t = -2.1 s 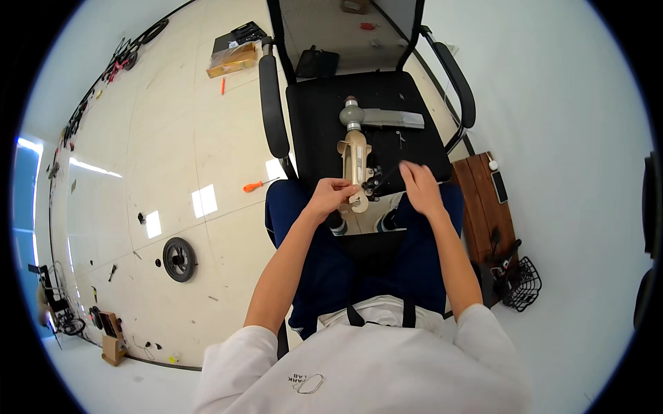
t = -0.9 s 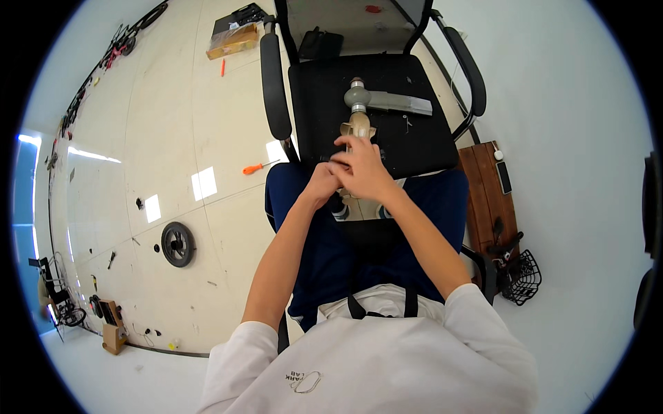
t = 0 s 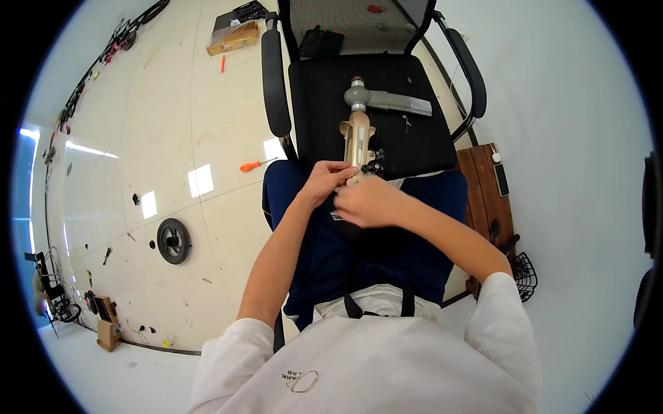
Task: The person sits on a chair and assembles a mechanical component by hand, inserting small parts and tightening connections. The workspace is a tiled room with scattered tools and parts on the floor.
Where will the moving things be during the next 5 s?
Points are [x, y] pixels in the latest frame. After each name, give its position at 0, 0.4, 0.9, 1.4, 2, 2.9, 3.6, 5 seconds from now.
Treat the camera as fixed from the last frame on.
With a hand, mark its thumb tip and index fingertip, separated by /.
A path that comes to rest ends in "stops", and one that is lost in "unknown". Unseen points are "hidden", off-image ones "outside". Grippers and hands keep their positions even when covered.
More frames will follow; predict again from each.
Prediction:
black hex key: hidden [381, 153] [335, 179] [383, 198] [357, 152] [327, 163] [349, 210] hidden
right hand: [341, 216]/[350, 209] [392, 132]/[396, 144] [329, 176]/[336, 170] [396, 222]/[397, 224] [361, 137]/[368, 137] [327, 166]/[322, 156] [353, 238]/[349, 229] [353, 185]/[349, 174]

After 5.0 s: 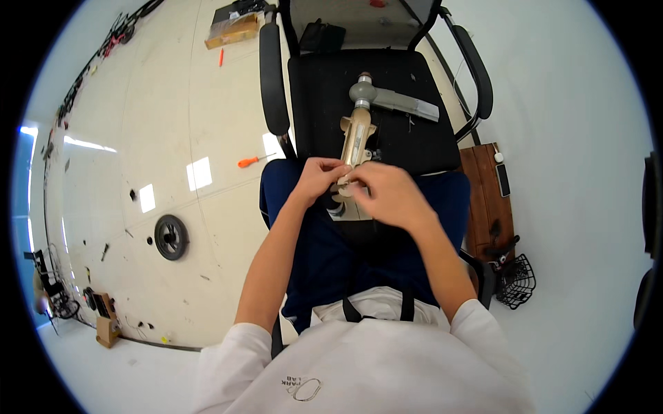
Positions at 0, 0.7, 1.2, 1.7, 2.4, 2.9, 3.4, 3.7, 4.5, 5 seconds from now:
black hex key: hidden hidden hidden [365, 203] [374, 187] [379, 176] hidden hidden [381, 148] [357, 183]
left hand: [348, 168]/[349, 169] [351, 167]/[349, 168] [347, 168]/[347, 166] [349, 168]/[349, 167] [341, 172]/[341, 166] [348, 163]/[349, 163] [325, 155]/[329, 157] [345, 183]/[344, 186] [362, 184]/[361, 186] [345, 174]/[345, 176]
right hand: [355, 188]/[351, 176] [328, 225]/[325, 211] [331, 136]/[325, 126] [359, 237]/[359, 239] [317, 173]/[315, 168] [401, 186]/[410, 196] [320, 200]/[310, 185] [340, 216]/[342, 199] [375, 120]/[375, 118] [346, 220]/[359, 208]

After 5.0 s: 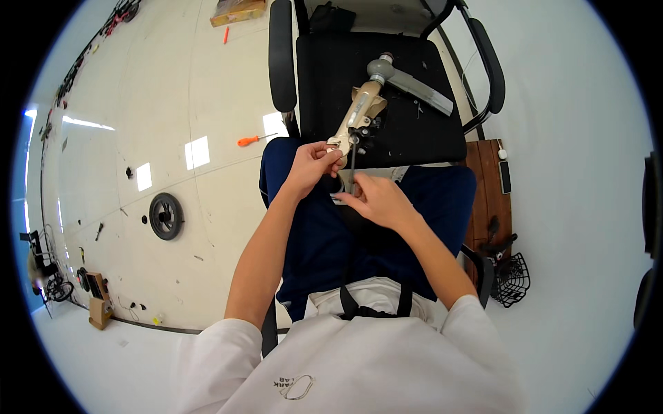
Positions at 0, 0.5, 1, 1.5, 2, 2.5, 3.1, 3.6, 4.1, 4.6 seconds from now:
beige bike fork with gray frame tube: [368, 95] [369, 92] [369, 92] [374, 94] [378, 95] stops
black hex key: [353, 162] [367, 138] [379, 117] [374, 147] [371, 153] [370, 136] [382, 122] stops
left hand: [342, 154]/[342, 155] [331, 150]/[335, 152] [337, 141]/[341, 143] [336, 144]/[339, 144] [339, 143]/[342, 142] [341, 144]/[344, 143] [343, 144]/[346, 143] [340, 147]/[343, 146] stops
right hand: [341, 199]/[354, 188] [309, 173]/[320, 157] [398, 102]/[404, 113] [391, 160]/[393, 170] [381, 170]/[384, 181] [374, 142]/[374, 151] [388, 125]/[394, 128] [388, 127]/[395, 130] [388, 126]/[396, 124] [386, 122]/[394, 131]

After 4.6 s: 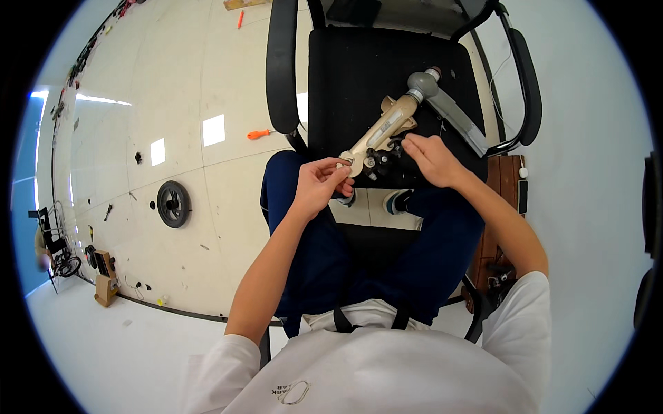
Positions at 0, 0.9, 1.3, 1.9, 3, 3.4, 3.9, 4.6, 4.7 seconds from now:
right hand: [405, 143]/[413, 153] [406, 148]/[417, 147] [408, 147]/[421, 142] [405, 138]/[411, 138] [408, 147]/[401, 142] [410, 138]/[403, 139] [407, 147]/[400, 142] [419, 117]/[418, 114] [423, 116]/[418, 130]

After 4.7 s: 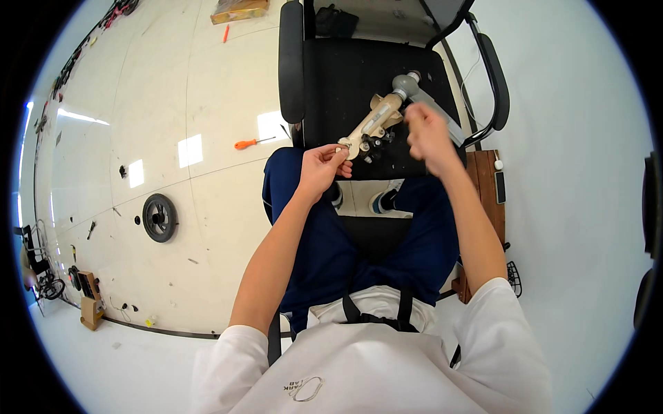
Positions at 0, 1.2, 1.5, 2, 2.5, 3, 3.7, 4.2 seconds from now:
black hex key: hidden [378, 144] [378, 143] [369, 142] [371, 150] [372, 158] [375, 161] [377, 154]
left hand: [346, 151]/[350, 150] [359, 157]/[361, 157] [358, 156]/[361, 156] [348, 149]/[353, 150] [344, 145]/[348, 145] [342, 148]/[343, 148] [343, 154]/[354, 126] [349, 156]/[355, 135]
right hand: [410, 110]/[406, 122] [386, 157]/[388, 151] [390, 154]/[384, 150] [379, 153]/[375, 149] [363, 150]/[369, 150] [372, 166]/[380, 165] [397, 168]/[388, 168] [402, 149]/[400, 154]

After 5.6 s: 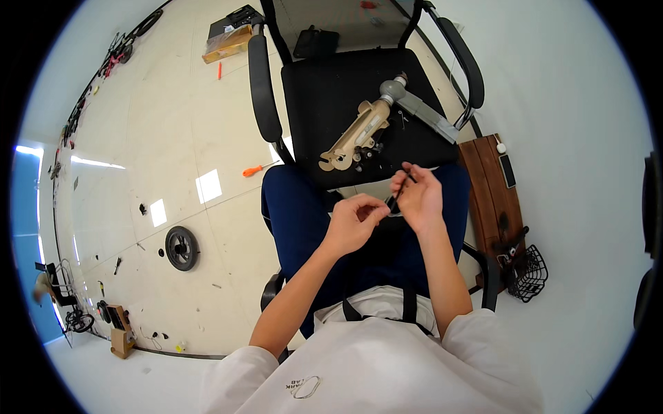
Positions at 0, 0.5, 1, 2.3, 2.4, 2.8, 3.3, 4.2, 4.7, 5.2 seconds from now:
black hex key: [402, 184] [372, 163] [369, 152] [384, 161] [385, 161] [383, 162] [379, 162] [386, 161] [375, 159] [385, 196]
left hand: [386, 211]/[384, 211] [382, 211]/[380, 206] [379, 205]/[377, 199] [361, 193]/[358, 187] [359, 191]/[356, 186] [363, 196]/[360, 189] [363, 196]/[361, 189] [359, 193]/[358, 188] [360, 159]/[359, 147] [380, 214]/[377, 212]
right hand: [414, 167]/[406, 165] [381, 169]/[380, 166] [376, 158]/[382, 160] [390, 151]/[374, 159] [395, 151]/[375, 158] [401, 151]/[378, 159] [391, 148]/[379, 157] [385, 159]/[382, 158] [391, 166]/[389, 159] [387, 175]/[379, 182]

